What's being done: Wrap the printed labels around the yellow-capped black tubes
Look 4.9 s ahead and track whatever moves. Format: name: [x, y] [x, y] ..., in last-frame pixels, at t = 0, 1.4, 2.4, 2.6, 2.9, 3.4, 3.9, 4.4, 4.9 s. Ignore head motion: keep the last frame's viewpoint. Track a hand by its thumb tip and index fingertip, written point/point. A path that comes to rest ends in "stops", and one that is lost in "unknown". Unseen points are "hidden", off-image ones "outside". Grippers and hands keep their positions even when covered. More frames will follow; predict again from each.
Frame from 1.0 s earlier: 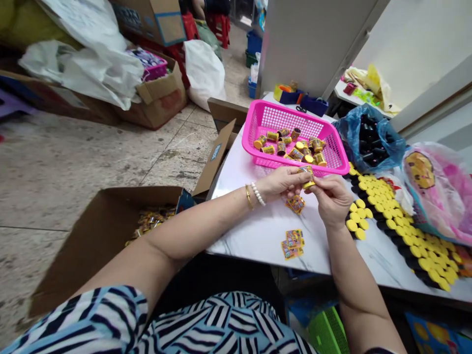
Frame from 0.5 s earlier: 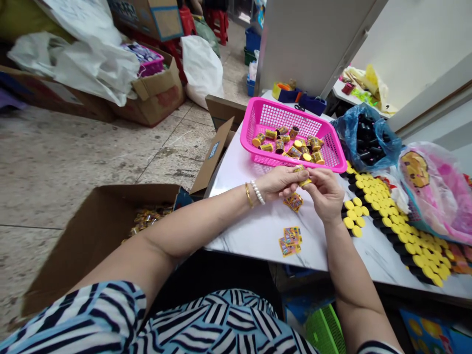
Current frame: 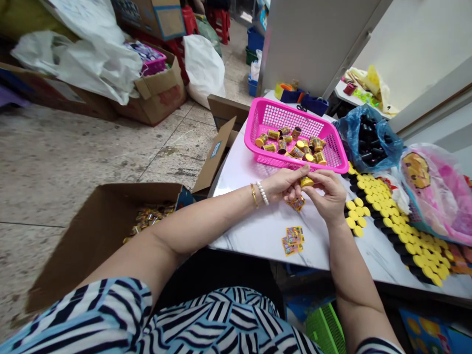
yellow-capped black tube: [356, 231] [350, 242] [325, 224] [325, 224] [325, 224] [325, 224] [325, 224] [325, 224] [316, 223]
yellow printed label sleeve: hidden [294, 201] [285, 255] [278, 256] [280, 256] [278, 250] [273, 244] [270, 245] [275, 227]
left hand: [311, 160]/[300, 191] [292, 199]/[291, 196] [288, 252]/[293, 244] [283, 241]/[283, 230] [275, 255]/[270, 259] [273, 258]/[271, 254] [270, 254]/[270, 249] [272, 250]/[269, 247] [272, 226]/[270, 229]
right hand: [304, 187]/[309, 174] [344, 245]/[355, 240] [278, 258]/[277, 261] [275, 253]/[274, 265] [283, 248]/[274, 258] [280, 249]/[273, 259] [278, 250]/[277, 253] [284, 250]/[280, 247] [315, 226]/[318, 211]

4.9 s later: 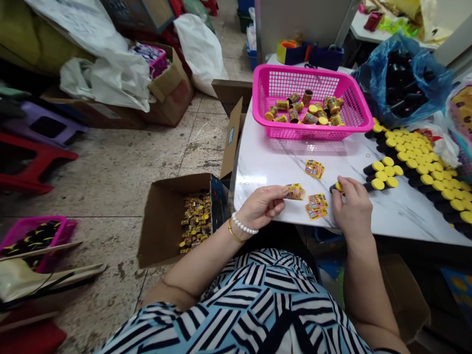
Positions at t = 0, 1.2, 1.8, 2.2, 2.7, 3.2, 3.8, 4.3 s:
yellow-capped black tube: [337, 187] [320, 186] [318, 193] [321, 190] [348, 115] [325, 135] [323, 134] [322, 137]
yellow printed label sleeve: [295, 192] [302, 186] [302, 189] [304, 189] [324, 118] [311, 134] [307, 135] [303, 135]
left hand: [291, 191]/[290, 194] [300, 183]/[300, 184] [300, 185]/[299, 190] [302, 186]/[302, 195] [334, 129]/[329, 112] [318, 140]/[316, 130] [316, 141]/[318, 128] [315, 139]/[313, 127]
right hand: [337, 189]/[339, 175] [321, 190]/[327, 179] [316, 202]/[323, 187] [317, 196]/[325, 185] [345, 121]/[350, 102] [322, 141]/[323, 125] [330, 138]/[325, 123] [324, 138]/[322, 129]

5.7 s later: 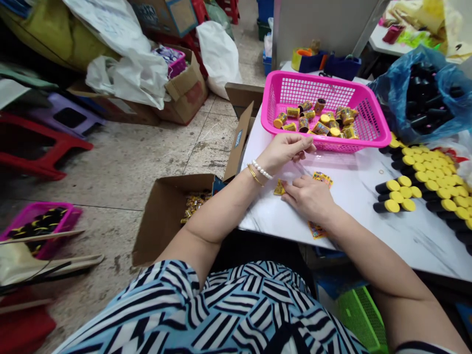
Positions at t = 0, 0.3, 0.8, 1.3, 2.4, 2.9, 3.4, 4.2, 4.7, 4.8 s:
yellow-capped black tube: hidden [329, 182] [335, 173] [336, 171] [337, 167] [350, 145] [336, 152] [342, 148] [320, 153] [320, 154]
yellow printed label sleeve: [280, 188] [312, 164] [315, 156] [326, 149] [321, 150] [319, 150] [318, 149] [332, 146] [317, 153] [317, 152]
left hand: [320, 136]/[313, 151] [318, 133]/[315, 146] [327, 149]/[316, 155] [325, 138]/[318, 149] [325, 146]/[312, 151] [320, 143]/[312, 146] [319, 143]/[313, 147] [324, 141]/[319, 142] [328, 161]/[327, 150] [328, 162]/[329, 150]
right hand: [281, 194]/[283, 187] [313, 165]/[311, 176] [321, 159]/[317, 161] [330, 151]/[327, 163] [333, 149]/[327, 157] [355, 148]/[353, 138] [335, 156]/[338, 144] [340, 156]/[349, 139] [329, 165]/[338, 139] [330, 165]/[333, 147]

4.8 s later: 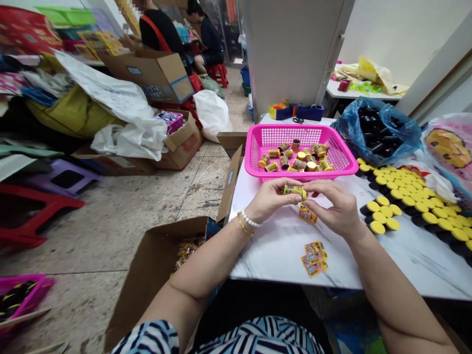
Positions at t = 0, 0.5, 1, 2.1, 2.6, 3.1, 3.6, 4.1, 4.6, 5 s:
yellow-capped black tube: [296, 193] [295, 191] [302, 201] hidden hidden hidden hidden hidden hidden hidden
yellow printed label sleeve: [294, 192] [293, 190] [301, 201] hidden hidden hidden hidden hidden hidden hidden
yellow-capped black tube: [375, 227] [375, 227] [375, 227] [375, 227] [378, 230] [371, 225] [346, 227] hidden hidden hidden
yellow printed label sleeve: hidden hidden hidden [306, 212] [307, 212] [310, 213] [313, 206] [317, 198] [306, 199] [300, 199]
left hand: [303, 200]/[304, 187] [302, 191]/[303, 185] [300, 191]/[304, 194] [307, 199]/[302, 199] [302, 205]/[300, 207] [307, 211]/[307, 209] [307, 201]/[308, 201] [298, 198]/[297, 202] [304, 196]/[304, 202] [301, 192]/[299, 194]
right hand: [307, 201]/[304, 188] [302, 203]/[303, 184] [306, 203]/[308, 194] [328, 172]/[329, 161] [369, 228]/[378, 226] [362, 224]/[375, 223] [341, 226]/[345, 222] [327, 196]/[320, 204] [315, 202]/[306, 204] [313, 209]/[317, 197]

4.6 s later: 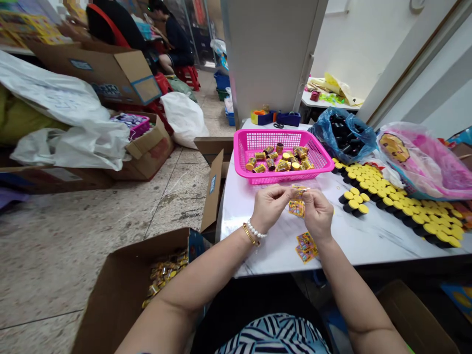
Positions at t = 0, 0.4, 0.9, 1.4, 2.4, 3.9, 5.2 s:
yellow-capped black tube: hidden hidden [329, 209] [314, 174] [308, 184] [297, 190] [294, 197]
yellow printed label sleeve: [299, 192] [293, 193] [299, 204] [294, 185] [290, 186] [290, 190] [293, 197]
left hand: [298, 189]/[297, 195] [294, 187]/[291, 190] [292, 201]/[293, 201] [289, 183]/[283, 188] [287, 182]/[285, 185] [298, 192]/[295, 187] [296, 185]/[292, 193]
right hand: [306, 194]/[298, 197] [303, 202]/[306, 191] [326, 210]/[322, 202] [314, 172]/[311, 168] [309, 182]/[307, 181] [297, 198]/[300, 184] [298, 199]/[296, 188]

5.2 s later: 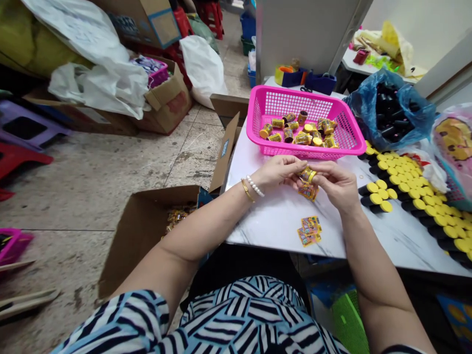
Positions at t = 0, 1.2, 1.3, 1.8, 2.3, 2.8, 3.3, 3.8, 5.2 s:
yellow-capped black tube: [308, 176] [305, 180] [305, 181] [310, 174] [307, 174] [312, 185] [305, 181] [306, 176] [308, 176]
left hand: [313, 163]/[305, 171] [313, 159]/[308, 182] [312, 158]/[307, 182] [312, 176]/[315, 166] [317, 176]/[314, 169] [316, 174]/[310, 187] [312, 157]/[308, 185] [312, 164]/[303, 183] [318, 166]/[306, 179]
right hand: [311, 180]/[312, 166] [311, 184]/[311, 180] [311, 183]/[312, 180] [316, 179]/[319, 167] [311, 177]/[313, 168] [314, 189]/[314, 174] [308, 188]/[310, 177] [308, 177]/[315, 178] [309, 184]/[310, 168]

